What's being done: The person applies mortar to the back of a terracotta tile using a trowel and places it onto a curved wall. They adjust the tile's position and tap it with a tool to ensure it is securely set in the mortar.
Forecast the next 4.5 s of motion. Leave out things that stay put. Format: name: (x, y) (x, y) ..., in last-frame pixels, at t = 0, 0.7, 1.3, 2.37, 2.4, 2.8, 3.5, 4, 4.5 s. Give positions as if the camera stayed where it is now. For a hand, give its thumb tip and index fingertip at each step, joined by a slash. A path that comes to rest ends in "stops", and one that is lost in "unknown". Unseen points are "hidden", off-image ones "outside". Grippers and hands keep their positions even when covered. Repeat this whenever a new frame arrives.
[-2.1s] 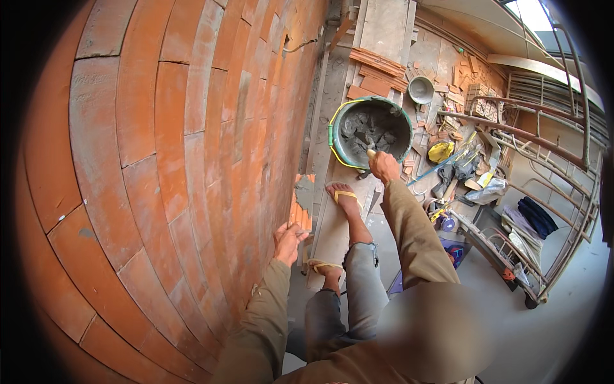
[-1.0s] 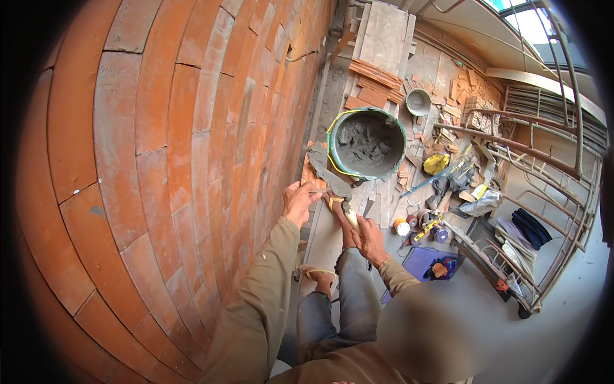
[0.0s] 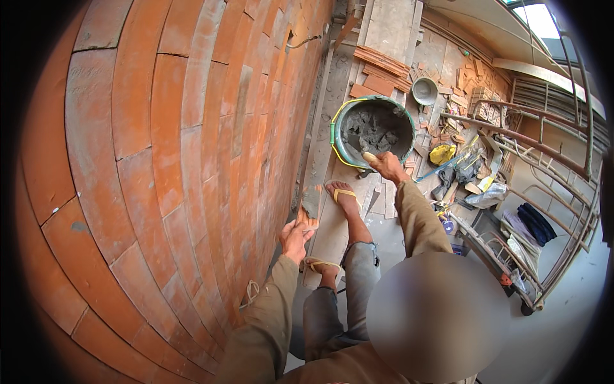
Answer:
terracotta tile with mortar: (309, 208) (311, 174) (293, 195) (268, 251) (268, 252) (268, 266) (270, 279) (272, 273) (274, 267)
wooden-handled trowel: (366, 153) (346, 202) (334, 212) (335, 255) (334, 256) (302, 250) (306, 261) (321, 271) (309, 278)
left hand: (303, 222)/(303, 218) (304, 183)/(302, 177) (278, 215)/(276, 203) (258, 271)/(256, 258) (257, 273)/(255, 259) (258, 285)/(253, 271) (263, 297)/(256, 283) (259, 294)/(259, 282) (259, 280)/(261, 273)
right hand: (371, 162)/(375, 164) (355, 238)/(361, 219) (359, 237)/(355, 223) (359, 276)/(353, 262) (358, 278)/(353, 263) (337, 265)/(326, 256) (343, 275)/(330, 267) (344, 288)/(341, 274) (334, 302)/(330, 290)

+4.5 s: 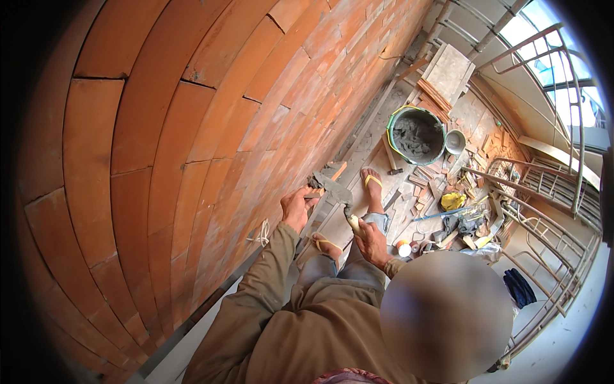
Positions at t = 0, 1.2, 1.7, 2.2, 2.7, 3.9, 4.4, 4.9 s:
terracotta tile with mortar: (324, 182) (316, 187) (319, 187) (321, 183) (324, 201) (192, 297) (121, 368) hidden
wooden-handled trowel: (346, 205) (364, 188) (373, 201) (372, 199) (416, 153) hidden hidden hidden
left hand: (306, 188)/(308, 186) (296, 198)/(299, 195) (298, 201)/(300, 194) (298, 202)/(300, 192) (301, 216)/(303, 209) (181, 328)/(177, 309) outside/(134, 372) outside
right hand: (357, 239)/(360, 221) (378, 219)/(379, 203) (389, 226)/(388, 213) (398, 207)/(392, 213) (418, 158)/(412, 160) (211, 251)/(194, 246) (94, 338)/(90, 364) unknown

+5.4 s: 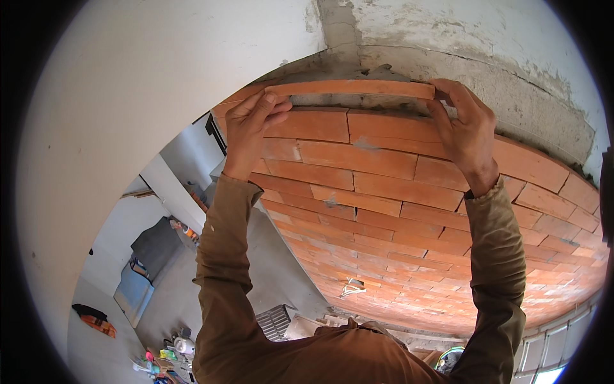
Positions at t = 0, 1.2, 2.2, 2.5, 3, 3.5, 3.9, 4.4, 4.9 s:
left hand: (270, 94)/(279, 91) (282, 100)/(285, 78) (287, 108)/(285, 75) (287, 108)/(285, 76) unknown
right hand: (430, 97)/(433, 82) (421, 87)/(435, 87) (416, 87)/(430, 87) (419, 84)/(431, 85) (432, 74)/(432, 76) (416, 77)/(421, 79) (421, 77)/(419, 73) (425, 81)/(418, 77) (422, 86)/(418, 75)

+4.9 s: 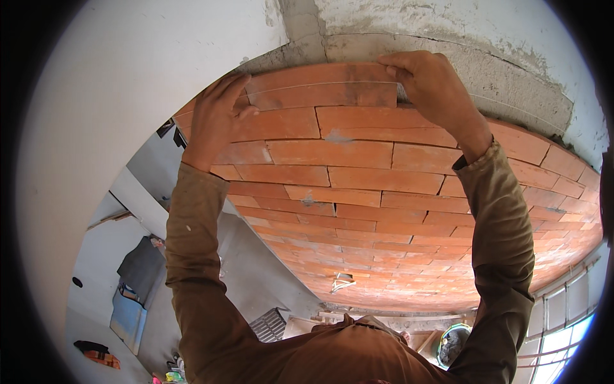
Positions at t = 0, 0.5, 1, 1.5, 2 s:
left hand: (251, 107)/(248, 75) (251, 107)/(241, 80) (264, 132)/(258, 109) (249, 98)/(245, 74) (253, 109)/(250, 74)
right hand: (393, 71)/(388, 60) (399, 72)/(391, 55) (400, 108)/(406, 95) (391, 102)/(401, 96) (392, 103)/(398, 98)

